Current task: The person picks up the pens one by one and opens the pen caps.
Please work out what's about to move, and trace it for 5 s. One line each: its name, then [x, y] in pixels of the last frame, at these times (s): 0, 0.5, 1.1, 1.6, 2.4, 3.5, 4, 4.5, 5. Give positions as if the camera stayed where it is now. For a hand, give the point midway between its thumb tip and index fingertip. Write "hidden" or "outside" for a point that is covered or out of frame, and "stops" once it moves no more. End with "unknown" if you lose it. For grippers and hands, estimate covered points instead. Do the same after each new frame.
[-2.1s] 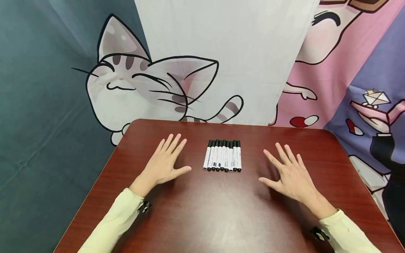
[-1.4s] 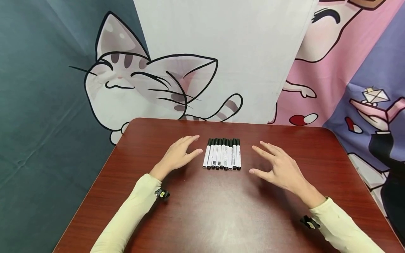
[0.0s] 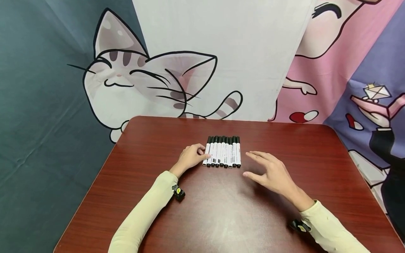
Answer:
white marker pen: [206, 153] [205, 152] [202, 149] [208, 149] [215, 172] [217, 180] stops
black pen cap: [209, 140] [209, 139] [207, 133] [215, 135] [233, 170] [238, 179] stops
left hand: [208, 152] [205, 152] [202, 151] [206, 154] [213, 175] [218, 184] [218, 187] stops
right hand: [246, 165] [247, 164] [249, 164] [251, 164] [243, 170] [235, 183] stops

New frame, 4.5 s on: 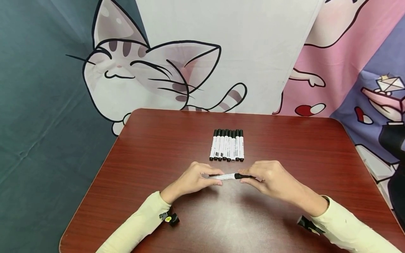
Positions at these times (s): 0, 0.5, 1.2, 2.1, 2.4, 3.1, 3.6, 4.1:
white marker pen: [223, 177] [224, 178] [224, 179] [224, 179] [224, 178] [223, 177] [207, 163] [193, 154]
black pen cap: [242, 176] [242, 177] [241, 178] [241, 178] [242, 177] [242, 175] [261, 165] [265, 163]
left hand: [223, 182] [223, 183] [223, 185] [223, 185] [222, 183] [219, 179] [203, 168] [191, 160]
right hand: [240, 181] [240, 181] [240, 182] [242, 181] [241, 181] [244, 177] [261, 167] [265, 165]

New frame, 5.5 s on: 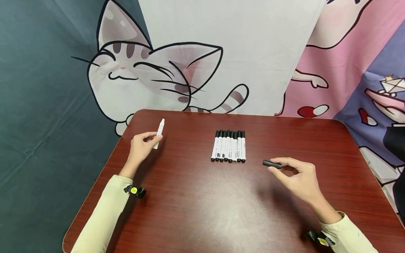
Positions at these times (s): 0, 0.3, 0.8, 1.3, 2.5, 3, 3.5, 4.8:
black pen cap: [271, 164] [271, 164] [270, 166] [271, 166] [271, 167] [271, 168] [272, 167] [310, 137]
left hand: [158, 135] [159, 135] [159, 138] [159, 141] [159, 143] [156, 139] [163, 135] [186, 163]
right hand: [272, 166] [271, 167] [270, 168] [272, 169] [272, 170] [272, 170] [272, 169] [312, 138]

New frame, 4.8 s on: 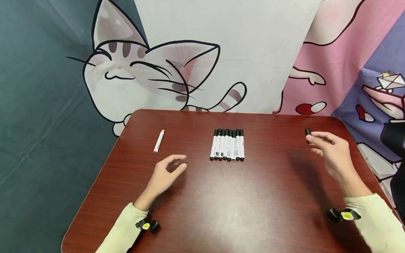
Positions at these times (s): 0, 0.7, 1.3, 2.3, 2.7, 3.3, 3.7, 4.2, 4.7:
black pen cap: [308, 135] [316, 137] [312, 141] stops
left hand: [185, 162] [186, 164] [186, 165] [185, 165] [184, 164] [189, 161] [199, 147] [210, 140] [214, 144]
right hand: [310, 136] [317, 138] [315, 142] [315, 143] [322, 133] [289, 147] [273, 160] [268, 165] [266, 167]

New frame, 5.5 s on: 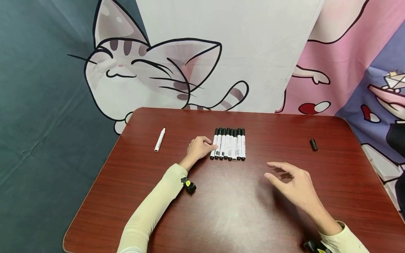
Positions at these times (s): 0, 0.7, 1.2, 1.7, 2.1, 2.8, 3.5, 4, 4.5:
white marker pen: [214, 146] [213, 146] [210, 142] [209, 140] [213, 145] [213, 173] [216, 178] [218, 179] [219, 181]
black pen cap: [216, 131] [215, 131] [212, 126] [217, 120] [226, 129] [236, 171] [240, 179] stops
left hand: [215, 145] [213, 145] [211, 140] [211, 138] [213, 147] [215, 176] [219, 181] [221, 182] [225, 186]

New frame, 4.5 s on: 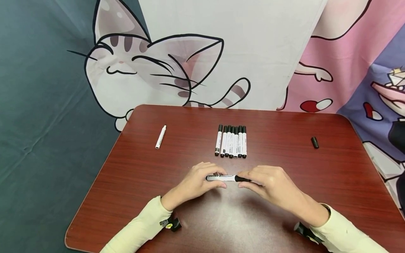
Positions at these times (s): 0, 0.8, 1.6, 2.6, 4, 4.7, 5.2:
right hand: [238, 184] [238, 183] [239, 182] [243, 182] [244, 178] [246, 181] unknown

